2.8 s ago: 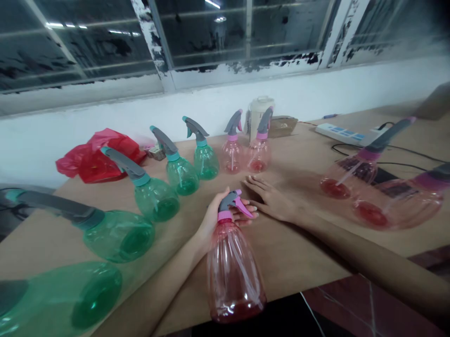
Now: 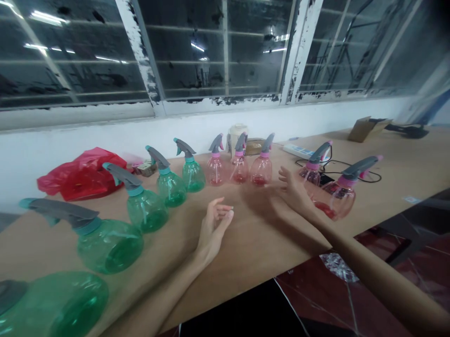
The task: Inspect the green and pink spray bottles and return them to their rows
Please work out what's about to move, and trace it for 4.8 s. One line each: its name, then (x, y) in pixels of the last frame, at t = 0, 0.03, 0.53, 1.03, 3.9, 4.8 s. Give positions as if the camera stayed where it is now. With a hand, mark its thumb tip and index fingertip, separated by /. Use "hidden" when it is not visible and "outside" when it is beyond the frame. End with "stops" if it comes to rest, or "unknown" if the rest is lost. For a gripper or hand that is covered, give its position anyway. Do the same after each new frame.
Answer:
pink spray bottle: (309, 174) (309, 174) (309, 174) (303, 179) (220, 264) (218, 264)
pink spray bottle: (337, 197) (337, 197) (337, 197) (337, 197) hidden (294, 190)
left hand: (230, 211)/(224, 200) (230, 211)/(224, 200) (228, 210)/(225, 201) (229, 210)/(229, 203) (213, 199)/(228, 207) (213, 199)/(226, 211)
right hand: (268, 186)/(281, 166) (272, 187)/(283, 168) (298, 186)/(306, 172) (287, 179)/(297, 166) unknown

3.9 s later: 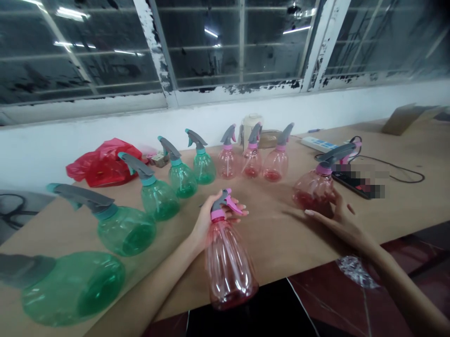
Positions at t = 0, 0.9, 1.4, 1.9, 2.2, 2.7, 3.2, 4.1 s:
pink spray bottle: (229, 257) (225, 254) (226, 250) (226, 251) (229, 247) (229, 250) stops
left hand: (222, 192)/(238, 201) (223, 191)/(236, 204) (221, 192)/(237, 201) (229, 200)/(229, 206) (225, 195)/(234, 201) (226, 196)/(238, 203) (228, 198)/(237, 205) (229, 196)/(242, 204)

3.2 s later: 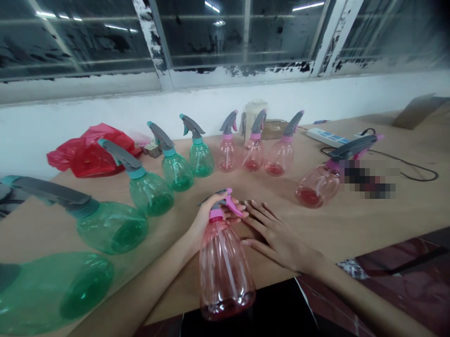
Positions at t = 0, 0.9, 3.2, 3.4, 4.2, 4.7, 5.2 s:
pink spray bottle: (225, 264) (229, 264) (221, 210) (226, 202) (273, 174) (316, 177) (307, 173)
pink spray bottle: (320, 183) (320, 183) (289, 204) (270, 231) (260, 235) stops
left hand: (227, 194)/(236, 202) (228, 192)/(242, 202) (228, 171)/(226, 161) (239, 167)/(232, 154) (292, 163)/(282, 149) (240, 171)/(250, 179) (226, 204)/(242, 202)
right hand: (248, 244)/(239, 216) (250, 238)/(246, 213) (281, 228)/(296, 197) (260, 261)/(274, 211) (259, 203)/(258, 178) (309, 192)/(317, 172) (310, 187)/(332, 162)

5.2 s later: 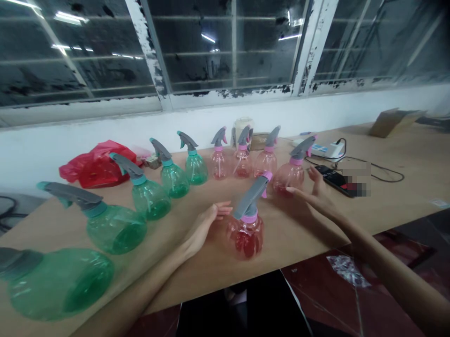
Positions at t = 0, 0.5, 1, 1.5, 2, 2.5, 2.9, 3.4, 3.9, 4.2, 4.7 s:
pink spray bottle: (246, 232) (246, 232) (214, 243) (206, 247) (208, 253) (203, 254) (201, 254) (199, 254) (202, 252) stops
left hand: (214, 204)/(230, 204) (210, 206)/(227, 207) (195, 192)/(207, 187) (196, 195)/(205, 196) (194, 193)/(211, 199) (190, 193)/(209, 198) (193, 193)/(208, 200) (195, 194)/(207, 203) (193, 194)/(206, 200) (193, 194)/(208, 201) (195, 195)/(204, 203)
right hand: (291, 190)/(309, 167) (236, 260)/(257, 207) (202, 269)/(217, 226) (225, 193)/(225, 196) (227, 201)/(224, 196) (228, 204)/(224, 196) (227, 206)/(225, 197) stops

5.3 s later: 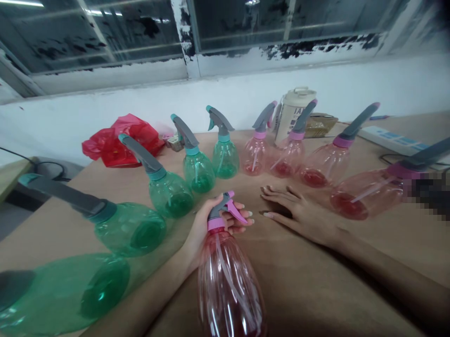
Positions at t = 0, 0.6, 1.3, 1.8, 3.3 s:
pink spray bottle: (229, 281) (228, 286) (229, 285) (231, 284) (240, 278)
left hand: (223, 196)/(243, 206) (231, 199)/(250, 216) (229, 200)/(235, 221) (225, 196)/(245, 211) (224, 204)/(237, 204)

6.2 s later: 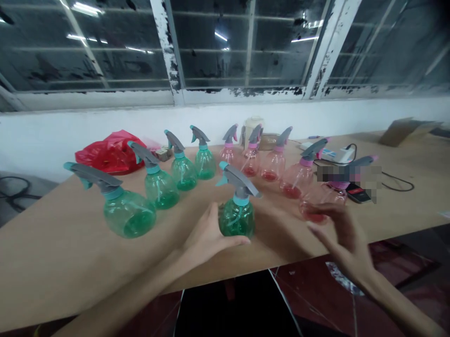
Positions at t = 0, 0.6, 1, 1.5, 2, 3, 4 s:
green spray bottle: (237, 215) (237, 213) (245, 212) (249, 211) (250, 210) (251, 215) (255, 216)
left hand: (246, 239)/(227, 207) (240, 213)/(232, 204) (216, 203)/(216, 200) (218, 211)/(217, 200) (218, 211)/(216, 199) (221, 214)/(217, 198) (222, 216)/(218, 199)
right hand: (307, 225)/(314, 212) (229, 178)/(221, 177) (238, 188)/(227, 183) (239, 189)/(228, 183) (238, 188)/(229, 182) (236, 178)/(229, 185) (238, 177)/(228, 185)

